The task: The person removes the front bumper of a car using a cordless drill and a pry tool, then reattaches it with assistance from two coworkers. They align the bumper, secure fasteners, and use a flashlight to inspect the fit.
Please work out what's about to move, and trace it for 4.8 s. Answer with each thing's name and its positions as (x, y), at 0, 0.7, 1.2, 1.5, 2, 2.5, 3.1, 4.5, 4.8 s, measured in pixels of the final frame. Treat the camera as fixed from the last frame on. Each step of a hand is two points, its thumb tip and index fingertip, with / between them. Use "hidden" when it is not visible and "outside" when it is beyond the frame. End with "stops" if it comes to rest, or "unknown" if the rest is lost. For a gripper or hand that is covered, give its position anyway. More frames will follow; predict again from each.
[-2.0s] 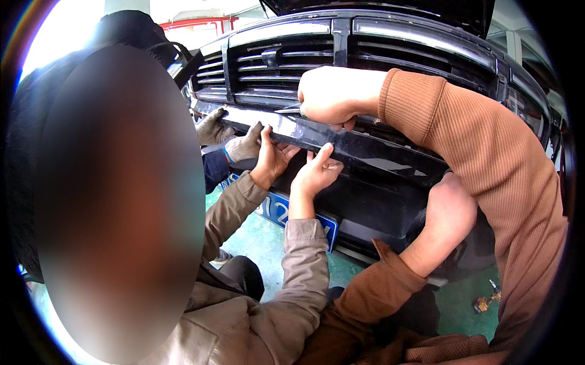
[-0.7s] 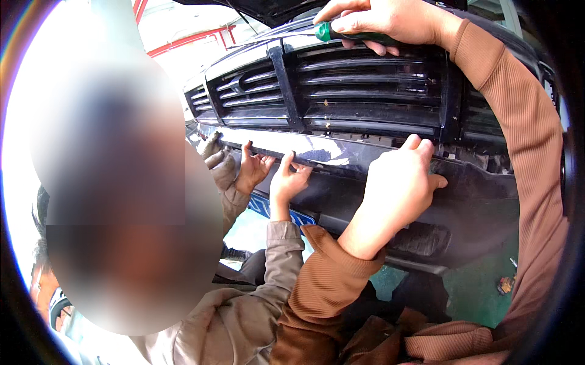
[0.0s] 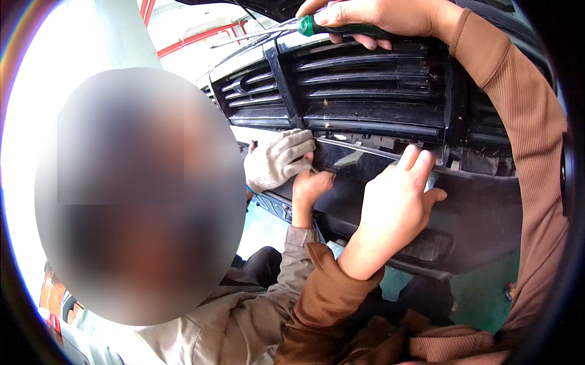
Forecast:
green-handled screwdriver: (306, 26) (292, 105) (258, 129) (254, 131) (248, 134) (242, 137) hidden (514, 294) (438, 351)
left hand: (438, 190)/(429, 161) (443, 180)/(430, 156) (429, 181)/(423, 177) (433, 179)/(426, 167) (435, 180)/(428, 164) (436, 182)/(429, 173) (429, 176)/(425, 159) (394, 206)/(414, 156) (393, 208)/(413, 159)
right hand: (334, 11)/(315, 12) (314, 109)/(301, 90) (271, 128)/(279, 123) (265, 127)/(278, 125) (245, 131)/(257, 128) (252, 123)/(264, 127) (247, 137)/(254, 132) (501, 295)/(499, 298) (427, 356)/(426, 359)

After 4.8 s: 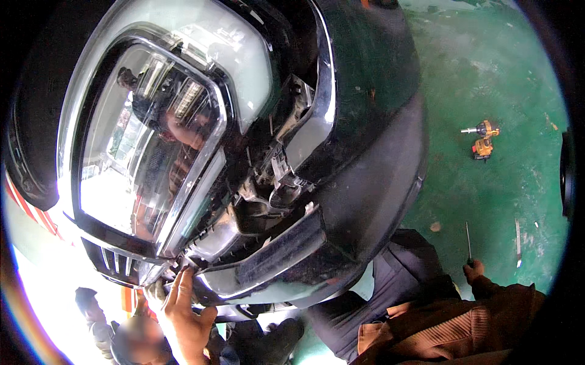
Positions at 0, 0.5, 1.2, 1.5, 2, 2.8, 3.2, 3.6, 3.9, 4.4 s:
green-handled screwdriver: (470, 251) (457, 271) hidden hidden hidden hidden hidden hidden hidden hidden
yellow and black cordless drill: (484, 139) (484, 139) (485, 141) (487, 152) (482, 216) (498, 210) (473, 259) (458, 219) (455, 219) (372, 274)
black headlamp flashlight with strap: hidden hidden hidden (303, 353) (339, 337) (324, 335) (315, 333) (278, 273) (258, 278) (267, 260)
silver metal socket: (468, 130) (468, 130) (467, 130) (476, 125) (478, 128) (487, 143) (434, 171) (327, 181) (324, 178) (301, 198)
left hand: (210, 309)/(186, 268) (215, 274)/(190, 239) (210, 302)/(172, 270) (297, 352)/(286, 338) (337, 329)/(341, 327) (331, 307)/(332, 305) (316, 326)/(315, 319) (298, 282)/(276, 260) (288, 288)/(269, 265) (288, 275)/(279, 250)
right hand: (465, 264)/(467, 266) (463, 279)/(469, 276) (486, 139)/(486, 136) (486, 153)/(491, 151) (486, 210)/(490, 205) (509, 185)/(502, 172) (491, 215)/(479, 199) (437, 241)/(421, 190) (436, 240)/(419, 201) (394, 255)/(394, 225)

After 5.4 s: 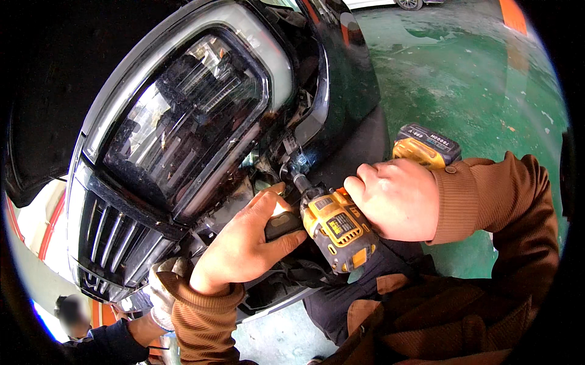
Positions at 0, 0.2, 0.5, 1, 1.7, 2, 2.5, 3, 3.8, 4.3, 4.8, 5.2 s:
yellow and black cordless drill: (352, 219) (354, 216) (356, 216) (358, 215) (349, 217) (348, 219) (348, 220) (352, 217) (362, 228) (479, 212) (495, 217) (490, 211)
black headlamp flashlight with strap: (282, 224) (279, 221) (278, 212) (279, 153) (349, 50) (348, 45) (341, 40) (333, 26) outside outside (436, 122) (420, 147)
glossy black bumper corner panel: (346, 87) (346, 87) (346, 87) (346, 87) (352, 105) (352, 102) (354, 101) (348, 89) (357, 57) (460, 62) (448, 171) (438, 187)
silver metal socket: (298, 180) (298, 180) (299, 180) (298, 181) (298, 183) (298, 182) (299, 182) (306, 179) (321, 165) (430, 177) (439, 229) (441, 229)
left hand: (301, 238)/(289, 206) (300, 235)/(286, 199) (296, 224)/(285, 193) (300, 160)/(295, 138) (354, 66)/(346, 50) (352, 60)/(343, 43) (346, 52)/(337, 34) (337, 37)/(318, 19) outside (435, 9)/outside (437, 130)/(432, 122) (424, 155)/(420, 147)
right hand: (374, 205)/(367, 189) (374, 206)/(367, 189) (373, 207)/(367, 189) (368, 201)/(367, 188) (373, 209)/(365, 193) (375, 212)/(366, 195) (375, 218)/(364, 194) (376, 215)/(373, 187) (391, 221)/(391, 188) (464, 204)/(459, 185) (483, 260)/(479, 240) (486, 255)/(482, 237)

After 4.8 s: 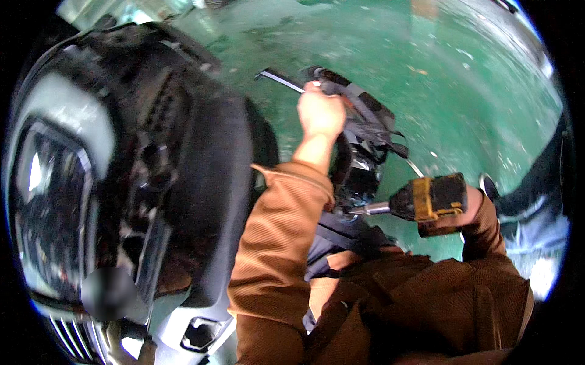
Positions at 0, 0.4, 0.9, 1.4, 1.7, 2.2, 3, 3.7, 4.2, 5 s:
yellow and black cordless drill: (431, 201) (420, 183) (406, 172) (374, 231) stops
black headlamp flashlight with strap: (329, 89) (320, 120) (317, 135) (322, 135) (327, 128) (326, 147) (339, 164) (352, 200) (305, 180) hidden
glossy black bumper corner panel: (356, 141) (352, 155) (349, 161) (353, 162) (350, 160) (342, 170) (337, 169) (291, 109) (240, 59) hidden
silver metal socket: (363, 210) (366, 209) (365, 233) (380, 216) (372, 174) (359, 228) (416, 143) (398, 102) (332, 56) hidden
left hand: (332, 98)/(324, 90) (325, 127)/(319, 119) (330, 138)/(322, 131) (334, 143)/(328, 138) (327, 137)/(322, 130) (327, 152)/(321, 144) (348, 170)/(342, 158) (354, 209)/(349, 177) (335, 213)/(324, 185) unknown
right hand: (430, 228)/(418, 210) (431, 224)/(421, 206) (410, 187)/(408, 182) (394, 183)/(393, 182) (373, 193)/(382, 191) (364, 234)/(353, 223) (402, 106)/(402, 118) (375, 82)/(371, 89) (358, 56)/(357, 69) unknown

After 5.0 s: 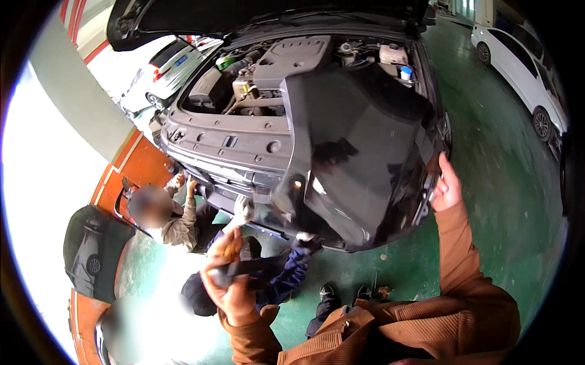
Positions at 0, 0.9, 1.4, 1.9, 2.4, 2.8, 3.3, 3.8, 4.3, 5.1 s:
black headlamp flashlight with strap: (229, 273) (279, 302) (288, 305) (280, 345) (245, 351) outside outside (158, 351) (154, 327) (166, 302)
glossy black bumper corner panel: (358, 155) (350, 113) (345, 109) stops
silver metal socket: (433, 194) (424, 165) (375, 269) (338, 299) (268, 308) (230, 308) (199, 305) hidden hidden hidden
left hand: (249, 273)/(222, 256) (288, 303)/(285, 295) (296, 307)/(296, 298) (285, 339)/(282, 334) (247, 346)/(246, 343) (196, 361)/(196, 359) outside (157, 349)/(158, 351) (153, 324)/(154, 324) (167, 301)/(168, 298)
right hand: (442, 157)/(439, 166) (419, 137)/(417, 143) (363, 251)/(365, 259) (321, 295)/(321, 302) (282, 319)/(284, 322) (231, 331)/(236, 334) (188, 300)/(192, 304) (173, 253)/(176, 255) (204, 292)/(203, 294) (233, 360)/(237, 362)

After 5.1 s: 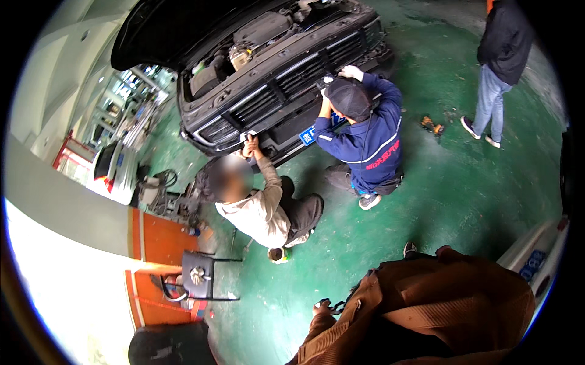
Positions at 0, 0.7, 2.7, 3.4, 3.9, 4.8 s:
black headlamp flashlight with strap: (327, 305) (353, 282) (437, 79) (431, 74) (455, 86) (457, 111)
silver metal socket: hidden hidden (495, 168) (473, 137) (458, 120) hidden
left hand: (328, 299)/(325, 299) (360, 274)/(353, 274) (431, 74)/(436, 80) (427, 72)/(430, 74) (451, 83)/(453, 88) (456, 106)/(457, 112)
right hand: (435, 262)/(439, 260) (457, 248)/(459, 250) (490, 159)/(490, 162) (481, 133)/(483, 134) (462, 122)/(462, 120) (452, 133)/(453, 133)

